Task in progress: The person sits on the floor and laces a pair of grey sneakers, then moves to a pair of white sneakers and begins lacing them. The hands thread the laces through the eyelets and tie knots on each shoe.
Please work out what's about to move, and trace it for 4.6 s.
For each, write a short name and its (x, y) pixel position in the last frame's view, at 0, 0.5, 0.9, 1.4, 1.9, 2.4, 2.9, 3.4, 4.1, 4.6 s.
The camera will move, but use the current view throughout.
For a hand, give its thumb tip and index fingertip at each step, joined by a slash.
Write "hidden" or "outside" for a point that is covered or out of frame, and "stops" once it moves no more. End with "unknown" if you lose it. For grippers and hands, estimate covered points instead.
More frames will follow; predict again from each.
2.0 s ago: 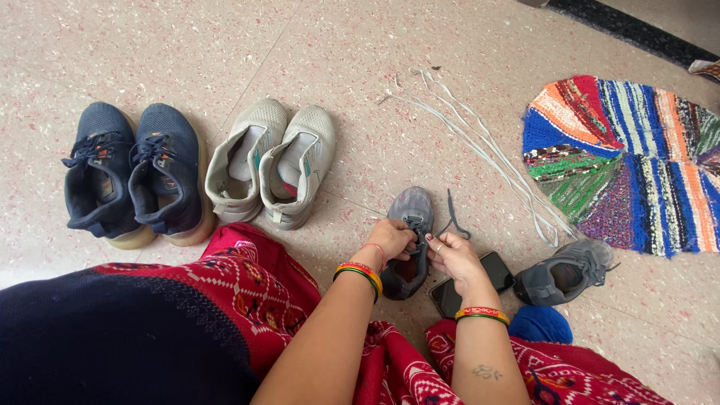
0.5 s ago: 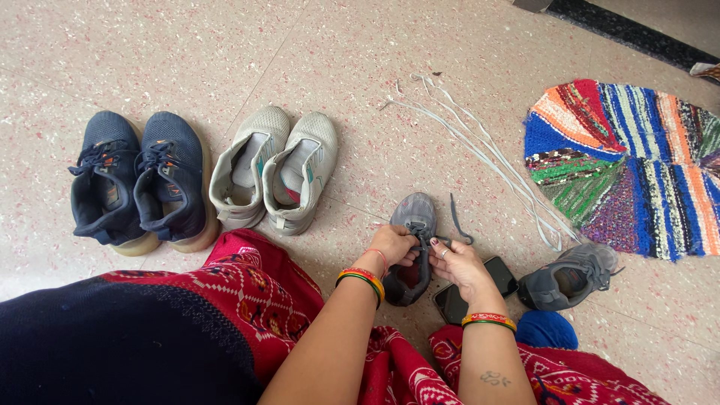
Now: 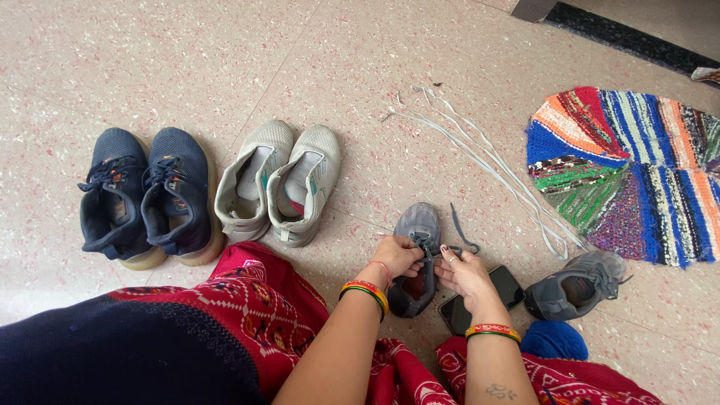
dark grey sneaker: (415, 256) (417, 255) (420, 256) (419, 256) (419, 258) (424, 263) (428, 270) (428, 276) (427, 279) (432, 280)
dark grey shoelace: (453, 246) (455, 247) (457, 248) (456, 248) (459, 249) (461, 251) (461, 256) (457, 257) (456, 264) (452, 261)
left hand: (421, 253)/(420, 254) (425, 252)/(422, 254) (428, 277)/(414, 255) (415, 275)/(406, 257) (417, 275)/(406, 257) (417, 272)/(408, 255) (417, 273)/(415, 255) (410, 278)/(412, 264) (410, 293)/(406, 269) (412, 295)/(412, 272)
right hand: (444, 249)/(442, 255) (449, 252)/(449, 256) (440, 254)/(438, 257) (447, 250)/(445, 256) (450, 255)/(447, 256) (449, 257)/(446, 258) (446, 262)/(443, 266) (454, 272)/(445, 271) (528, 292)/(537, 295) (444, 264)/(439, 257)

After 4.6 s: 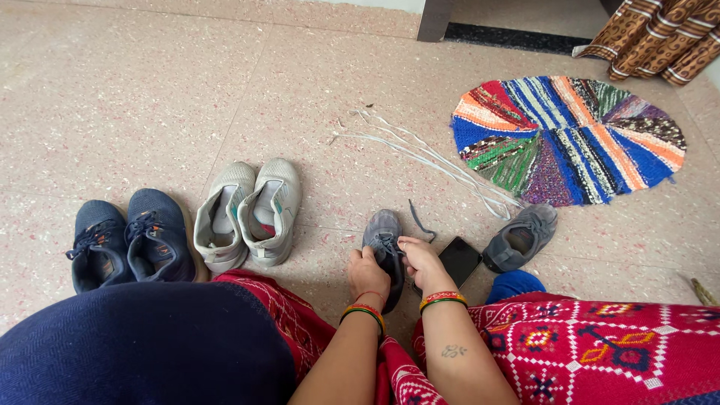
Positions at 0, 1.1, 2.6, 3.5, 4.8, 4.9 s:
dark grey sneaker: (385, 253) (394, 274) (381, 245) (376, 200) stops
dark grey shoelace: (407, 240) (422, 193) (382, 224) (387, 200) stops
left hand: (376, 273)/(372, 254) (426, 214)/(417, 200) (377, 252)/(373, 240) (363, 209)/(364, 203) (369, 214)/(370, 208) (367, 216)/(368, 209)
right hand: (401, 244)/(397, 240) (430, 193)/(433, 184) (383, 200)/(379, 196) (377, 210)/(377, 206) stops

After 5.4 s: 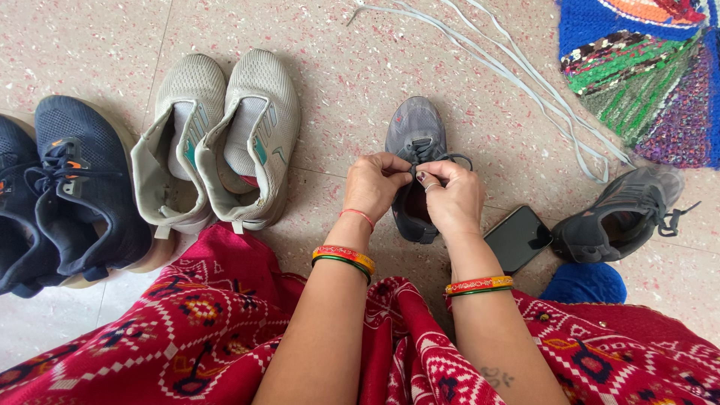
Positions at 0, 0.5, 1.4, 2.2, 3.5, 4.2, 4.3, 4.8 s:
right hand: (423, 174)/(422, 168) (423, 178)/(427, 170) (422, 181)/(430, 176) (424, 177)/(442, 185) (428, 181)/(437, 177) (425, 178)/(434, 172) (422, 182)/(441, 161) (413, 194)/(423, 161)

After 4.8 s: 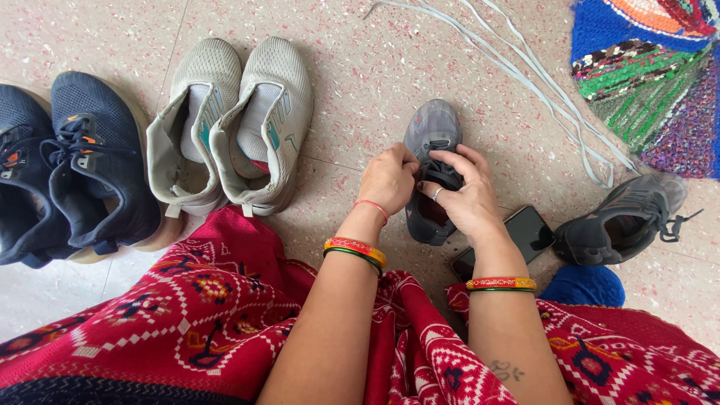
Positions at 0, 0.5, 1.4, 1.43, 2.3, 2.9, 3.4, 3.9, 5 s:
dark grey shoelace: (434, 161) (432, 159) (440, 154) (440, 154) (436, 154) (437, 146) (433, 152) (433, 140) (432, 148)
left hand: (412, 166)/(412, 165) (416, 155)/(412, 159) (430, 173)/(424, 170) (430, 173)/(424, 170) (430, 173)/(421, 169) (441, 153)/(417, 150) (435, 173)/(426, 168) (440, 163)/(423, 159) (431, 176)/(424, 173)

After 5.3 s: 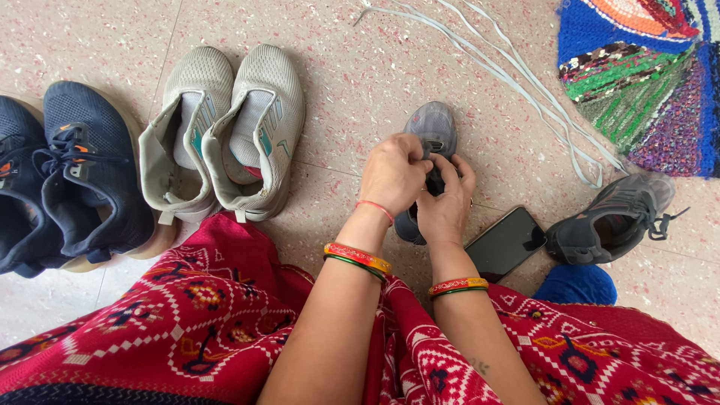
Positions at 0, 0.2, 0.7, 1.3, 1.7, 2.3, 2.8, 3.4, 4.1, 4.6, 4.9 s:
left hand: (428, 165)/(415, 164) (434, 164)/(413, 167) (427, 175)/(419, 172) (439, 160)/(416, 154) (429, 173)/(423, 167) (421, 153)/(412, 152) (424, 188)/(409, 163) (424, 183)/(410, 165) (427, 185)/(411, 159) (424, 183)/(412, 162) (425, 190)/(410, 164)
right hand: (420, 187)/(432, 158) (419, 187)/(436, 156) (420, 182)/(435, 159) (418, 186)/(452, 155) (421, 176)/(451, 158) (419, 184)/(450, 160) (433, 189)/(442, 163) (435, 180)/(444, 165) (459, 169)/(457, 174) (463, 166)/(462, 171) (455, 163)/(452, 168)

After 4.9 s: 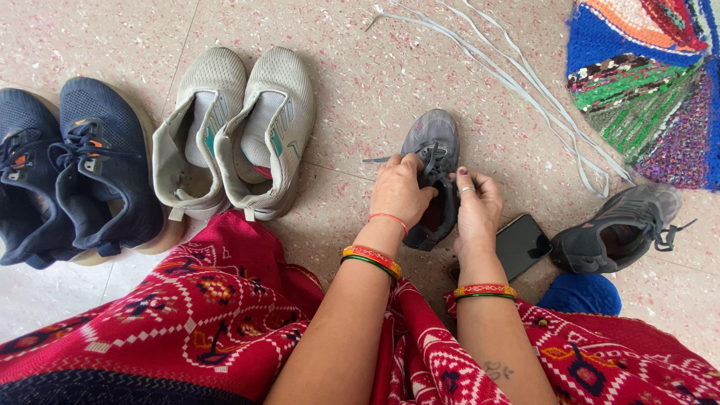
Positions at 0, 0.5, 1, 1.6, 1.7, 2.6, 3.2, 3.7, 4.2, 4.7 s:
dark grey sneaker: (432, 175) (432, 175) (431, 173) (433, 173) (433, 175) (431, 181) (421, 185) (412, 193) stops
dark grey shoelace: (434, 164) (435, 166) (432, 164) (434, 163) (434, 166) (430, 167) (427, 169) (433, 179) (465, 192) (462, 219)
left hand: (433, 196)/(418, 170) (427, 193)/(415, 168) (418, 181)/(411, 176) (422, 188)/(409, 171) (429, 187)/(412, 170) (421, 185)/(410, 179) (429, 186)/(416, 167) (430, 167)/(421, 159) (457, 198)/(462, 184) (448, 204)/(444, 199)
right hand: (463, 170)/(460, 175) (440, 192)/(451, 167) (443, 190)/(453, 168) (442, 189)/(458, 167) (440, 186)/(459, 161) (443, 191)/(452, 174) (455, 188)/(457, 170) (455, 189)/(451, 191) (476, 192)/(479, 189) (510, 195)/(489, 181)

